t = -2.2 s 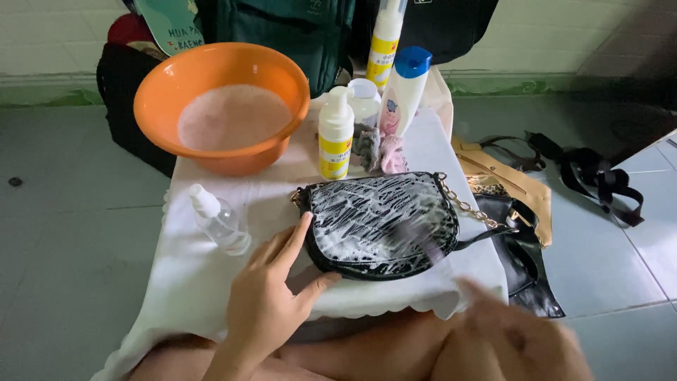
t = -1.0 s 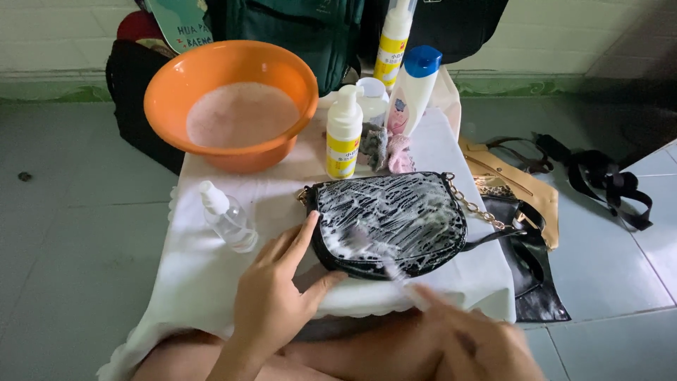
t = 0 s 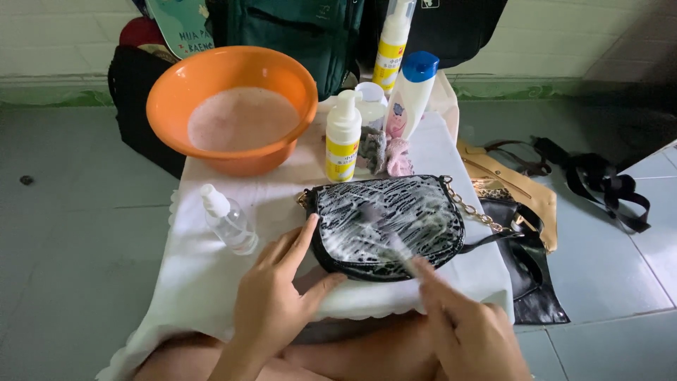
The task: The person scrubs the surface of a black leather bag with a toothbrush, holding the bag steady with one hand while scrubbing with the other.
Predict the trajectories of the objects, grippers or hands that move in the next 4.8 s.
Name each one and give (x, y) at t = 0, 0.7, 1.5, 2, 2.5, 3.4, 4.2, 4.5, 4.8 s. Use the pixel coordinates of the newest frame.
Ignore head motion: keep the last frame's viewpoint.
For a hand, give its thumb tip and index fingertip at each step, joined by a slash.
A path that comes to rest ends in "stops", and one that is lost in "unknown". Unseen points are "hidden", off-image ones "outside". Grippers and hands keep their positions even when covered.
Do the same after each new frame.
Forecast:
purple and white toothbrush: (400, 248) (368, 250) (375, 217) (394, 223) (422, 241) (420, 282) (442, 289) (475, 259) (466, 249)
right hand: (434, 305)/(416, 269) (419, 289)/(405, 258) (398, 265)/(391, 239) (418, 278)/(408, 246) (452, 294)/(441, 265) (462, 338)/(442, 305) (487, 342)/(471, 317) (512, 315)/(505, 289) (496, 301)/(487, 273)

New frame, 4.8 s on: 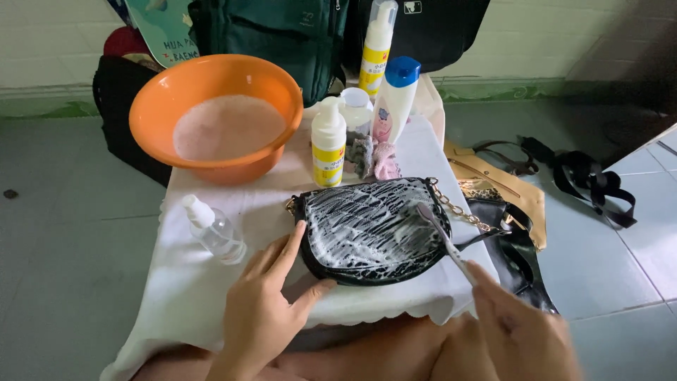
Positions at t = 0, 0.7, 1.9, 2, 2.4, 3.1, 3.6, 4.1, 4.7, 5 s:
purple and white toothbrush: (452, 249) (440, 226) (361, 228) (380, 213) (345, 224) (373, 243) (402, 276) (447, 279) (426, 288) (413, 292)
right hand: (482, 299)/(473, 272) (459, 274)/(451, 243) (397, 262)/(381, 241) (404, 248)/(390, 229) (382, 258)/(364, 236) (402, 304)/(385, 270) (428, 329)/(417, 303) (469, 320)/(473, 313) (456, 336)/(456, 318) (461, 299)/(466, 320)

